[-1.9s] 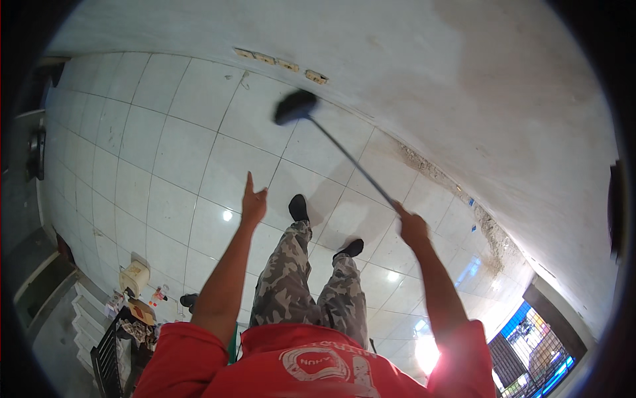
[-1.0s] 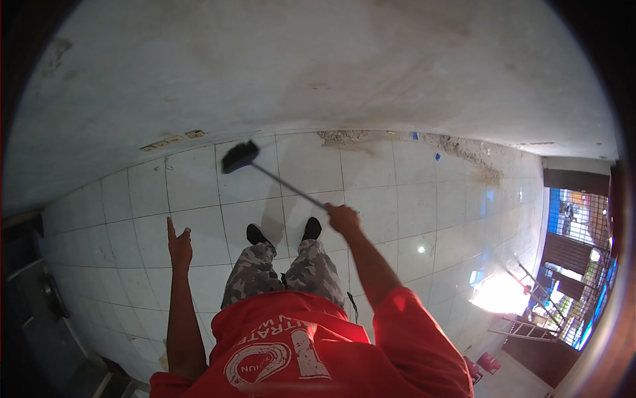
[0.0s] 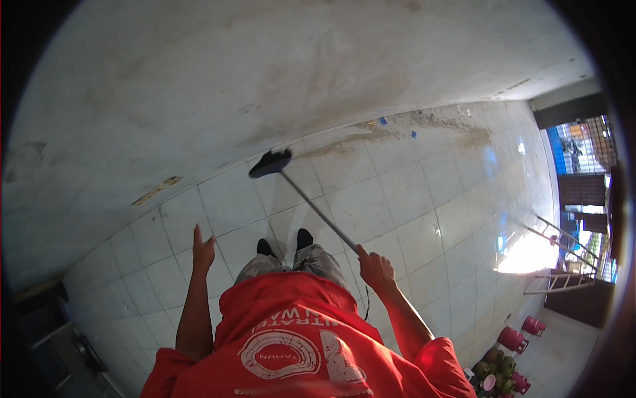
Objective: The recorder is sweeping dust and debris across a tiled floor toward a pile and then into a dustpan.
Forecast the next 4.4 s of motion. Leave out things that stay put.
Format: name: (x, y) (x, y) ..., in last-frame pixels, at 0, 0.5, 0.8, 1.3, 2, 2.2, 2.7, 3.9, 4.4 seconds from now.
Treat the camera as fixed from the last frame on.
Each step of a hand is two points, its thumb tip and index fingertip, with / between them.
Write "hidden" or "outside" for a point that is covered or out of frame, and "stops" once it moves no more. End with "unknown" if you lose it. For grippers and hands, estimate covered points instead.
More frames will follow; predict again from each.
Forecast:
broom with gray handle and black bristles: (309, 202) (368, 172) (379, 192) (305, 188) (418, 164) (370, 188) (400, 178) (404, 217) (425, 205)
left hand: (213, 236)/(197, 221) (196, 234)/(180, 228) (207, 234)/(192, 225) (236, 210)/(222, 194) (259, 200)/(245, 183) (270, 193)/(262, 173) (245, 186)/(238, 167) (329, 172)/(334, 151) (404, 177)/(411, 164)
right hand: (365, 260)/(364, 247) (389, 222)/(390, 218) (393, 259)/(397, 253) (339, 220)/(341, 223) (416, 213)/(414, 213) (372, 254)/(367, 256) (382, 205)/(378, 209) (367, 279)/(368, 277) (402, 237)/(398, 239)

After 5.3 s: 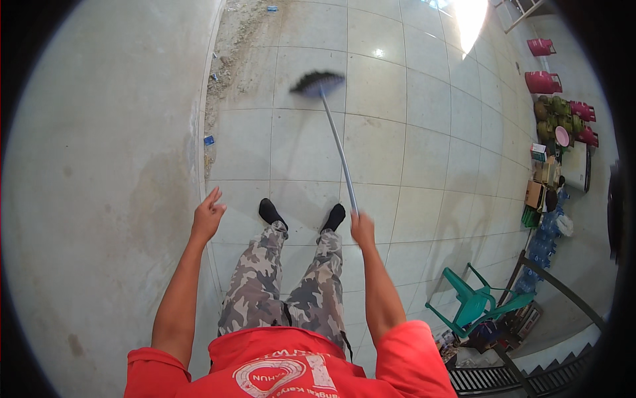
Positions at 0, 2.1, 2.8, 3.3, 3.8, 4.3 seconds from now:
broom with gray handle and black bristles: (339, 146) (402, 84) (445, 116) (474, 62) outside (444, 26)
left hand: (223, 207)/(216, 188) (440, 104)/(427, 96) (454, 101)/(452, 104) (495, 76)/(492, 75) (444, 15)/(442, 13) (444, 13)/(442, 13)
right hand: (353, 212)/(355, 216) (379, 85)/(379, 86) (406, 114)/(403, 114) (450, 72)/(449, 73) (386, 12)/(389, 12) (424, 39)/(425, 39)

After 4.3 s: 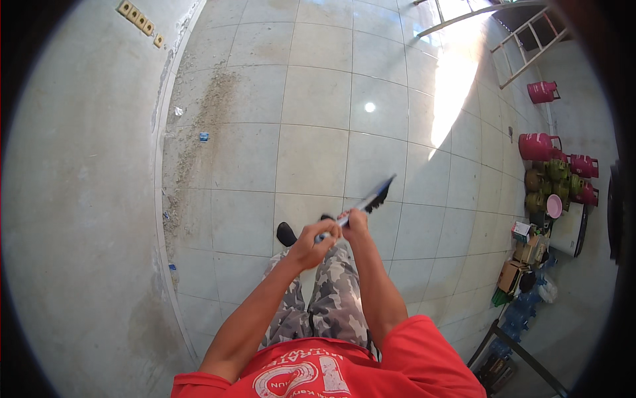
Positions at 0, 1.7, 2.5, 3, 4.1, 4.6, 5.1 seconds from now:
broom with gray handle and black bristles: (356, 210) (335, 60) (263, 84) (264, 161) (286, 213) (253, 135) (248, 205)
left hand: (325, 242)/(322, 241) (352, 84)/(349, 83) (310, 142)/(305, 138) (294, 199)/(290, 200) (301, 294)/(290, 294) (278, 273)/(264, 274) (262, 288)/(248, 292)
right hand: (342, 207)/(343, 208) (324, 74)/(325, 74) (271, 99)/(272, 102) (267, 163)/(268, 166) (301, 191)/(305, 191) (298, 124)/(290, 120) (267, 189)/(268, 189)

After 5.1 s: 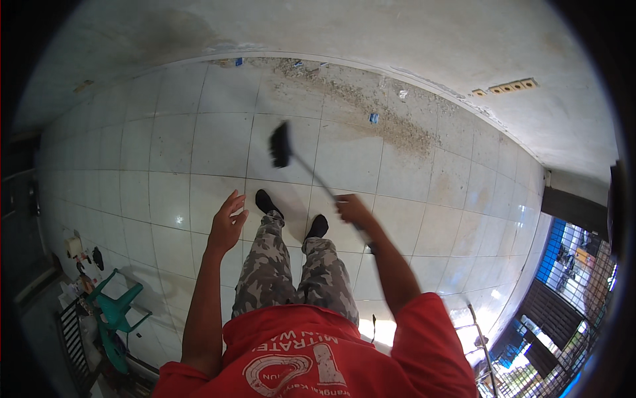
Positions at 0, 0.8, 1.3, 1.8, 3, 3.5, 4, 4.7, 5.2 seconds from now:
broom with gray handle and black bristles: (320, 182) (259, 154) (375, 134) (286, 115) (206, 97) (146, 98) (210, 83) (336, 95) (230, 86)
pile of dust and plaster debris: (358, 99) (358, 99) (367, 103) (367, 94) (367, 94) (367, 94) (367, 94) (362, 80) (338, 48)
left hand: (245, 213)/(236, 192) (194, 159)/(195, 148) (189, 139)/(186, 127) (193, 124)/(190, 112) (178, 112)/(183, 114) (154, 100)/(155, 102) (216, 94)/(216, 95) (332, 104)/(336, 110) (210, 108)/(218, 109)
right hand: (336, 206)/(333, 204) (280, 202)/(282, 190) (377, 159)/(379, 162) (305, 163)/(310, 152) (196, 146)/(207, 128) (142, 106)/(148, 102) (192, 92)/(201, 93) (310, 118)/(318, 119) (192, 142)/(198, 141)

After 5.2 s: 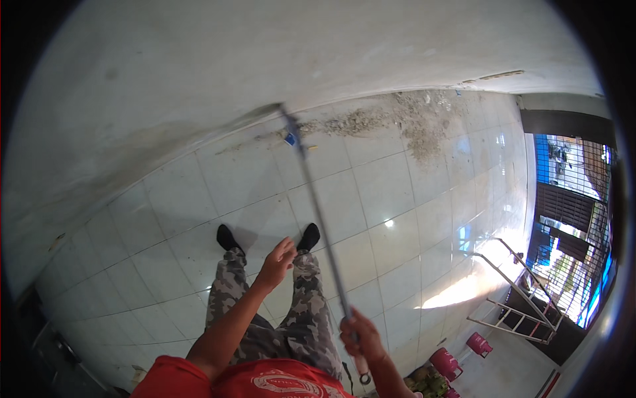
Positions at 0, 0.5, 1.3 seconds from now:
broom with gray handle and black bristles: (324, 231) (214, 220) (417, 181)
pile of dust and plaster debris: (397, 121) (397, 121) (435, 131)
dark blue wrapper: (290, 139) (290, 139) (432, 144)
left hand: (294, 250)/(291, 238) (236, 218)/(233, 219) (303, 239)/(293, 229)
right hand: (355, 318)/(347, 308) (255, 245)/(253, 246) (412, 220)/(411, 224)

